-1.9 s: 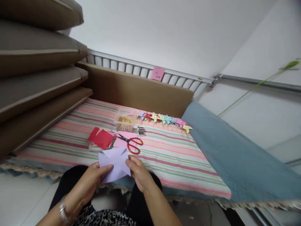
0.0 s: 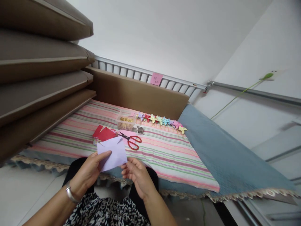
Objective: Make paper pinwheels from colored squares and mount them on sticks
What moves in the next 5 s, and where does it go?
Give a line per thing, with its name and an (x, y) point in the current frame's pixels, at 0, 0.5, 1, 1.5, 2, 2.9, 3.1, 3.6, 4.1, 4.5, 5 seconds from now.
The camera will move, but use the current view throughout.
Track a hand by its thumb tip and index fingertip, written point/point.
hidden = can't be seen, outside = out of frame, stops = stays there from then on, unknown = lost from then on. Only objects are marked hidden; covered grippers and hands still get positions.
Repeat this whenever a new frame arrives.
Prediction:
lavender paper square (pinwheel): (112, 154) (113, 153) (113, 162) (125, 149) (119, 154) (111, 155) (112, 156) (114, 157) (114, 158) (116, 160) (117, 159)
left hand: (114, 151)/(116, 148) (114, 154)/(114, 154) (109, 162)/(119, 157) (104, 151)/(102, 144) (108, 149)/(116, 154) (109, 156)/(110, 155) (110, 156)/(111, 154) (112, 156)/(113, 155) (115, 160)/(114, 158) (117, 162)/(115, 159) (118, 161)/(117, 159)
right hand: (127, 160)/(124, 161) (136, 154)/(137, 150) (120, 161)/(113, 158) (134, 163)/(125, 160) (123, 170)/(116, 166) (126, 171)/(120, 166) (128, 176)/(120, 165) (124, 168)/(117, 168) (118, 172)/(112, 170) (118, 166)/(117, 168) (119, 163)/(120, 167)

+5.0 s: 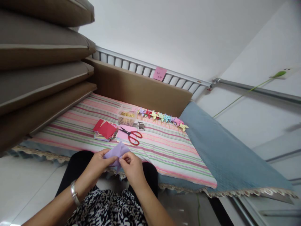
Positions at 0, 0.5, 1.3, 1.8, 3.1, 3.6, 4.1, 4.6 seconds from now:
lavender paper square (pinwheel): (118, 154) (119, 161) (121, 157) (117, 157) (120, 160) (120, 161) (120, 161) (123, 168)
left hand: (119, 156)/(118, 154) (118, 161)/(117, 153) (121, 156)/(122, 154) (118, 155)/(117, 155) (122, 161)/(121, 160) (122, 162)/(121, 162) (121, 163)/(120, 162) (123, 169)/(123, 167)
right hand: (120, 158)/(121, 162) (125, 159)/(127, 144) (121, 154)/(124, 144) (125, 156)/(129, 143) (123, 165)/(120, 166) (124, 165)/(122, 166) (125, 163)/(125, 155) (123, 168)/(122, 150)

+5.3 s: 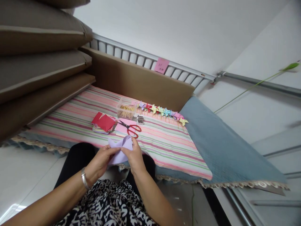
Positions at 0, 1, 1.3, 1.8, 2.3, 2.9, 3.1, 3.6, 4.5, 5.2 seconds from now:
lavender paper square (pinwheel): (120, 149) (116, 148) (116, 149) (119, 156) (119, 156) (121, 163) (122, 164) (123, 156) (115, 150) (114, 151)
left hand: (123, 148)/(123, 147) (117, 147)/(116, 147) (117, 149)/(117, 148) (121, 157)/(122, 155) (122, 158)/(122, 156) (120, 163)/(120, 163) (120, 165)/(121, 166) (122, 154)/(122, 148) (116, 149)/(116, 147) (116, 149)/(115, 148)
right hand: (121, 147)/(126, 137) (126, 160)/(120, 155) (124, 159)/(121, 158) (122, 159)/(120, 160) (123, 157)/(122, 159) (127, 159)/(124, 144) (125, 163)/(119, 146) (126, 155)/(127, 140) (123, 160)/(125, 147) (125, 161)/(119, 157)

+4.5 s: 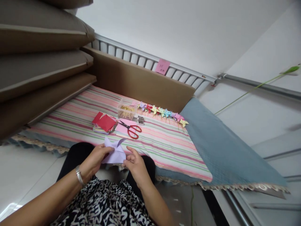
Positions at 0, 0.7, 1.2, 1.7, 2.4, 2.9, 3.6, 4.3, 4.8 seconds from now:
lavender paper square (pinwheel): (115, 151) (114, 151) (114, 151) (114, 151) (115, 151) (115, 152) (118, 157) (119, 158) (118, 155)
left hand: (116, 149)/(117, 147) (117, 150)/(115, 148) (116, 150)/(115, 149) (115, 150)/(115, 147) (116, 149)/(116, 148) (116, 151)/(117, 149) (121, 156)/(122, 154) (122, 158)/(124, 155) (120, 153)/(121, 151)
right hand: (124, 161)/(125, 147) (125, 162)/(119, 157) (124, 163)/(119, 161) (123, 162)/(118, 160) (126, 162)/(121, 159) (125, 162)/(122, 159) (123, 159)/(121, 159) (124, 159)/(122, 160) (125, 155)/(125, 150)

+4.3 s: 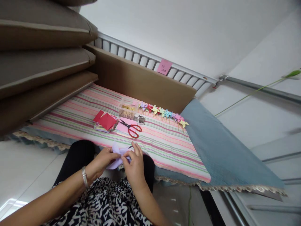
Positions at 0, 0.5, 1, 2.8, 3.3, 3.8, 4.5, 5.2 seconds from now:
lavender paper square (pinwheel): (120, 156) (119, 153) (119, 138) hidden hidden hidden (124, 110) (124, 111)
small metal pin: hidden hidden hidden hidden hidden (132, 110) (125, 111) (125, 112)
left hand: (123, 156)/(124, 153) (121, 151)/(121, 150) (123, 138)/(119, 136) unknown
right hand: (125, 157)/(123, 158) (126, 153)/(126, 148) (121, 139)/(120, 137) (140, 120)/(142, 120) (140, 117)/(141, 118) (132, 111)/(131, 111) (127, 112)/(124, 111) (127, 112)/(125, 112)

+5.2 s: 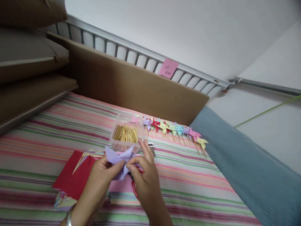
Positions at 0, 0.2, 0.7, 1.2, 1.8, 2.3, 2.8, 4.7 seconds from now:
lavender paper square (pinwheel): (123, 162) (123, 162) (125, 164) (127, 166) (127, 166) (127, 165) (127, 164) (71, 144)
left hand: (129, 159)/(127, 156) (129, 159)/(127, 155) (129, 162)/(128, 157) (132, 165)/(130, 158) unknown

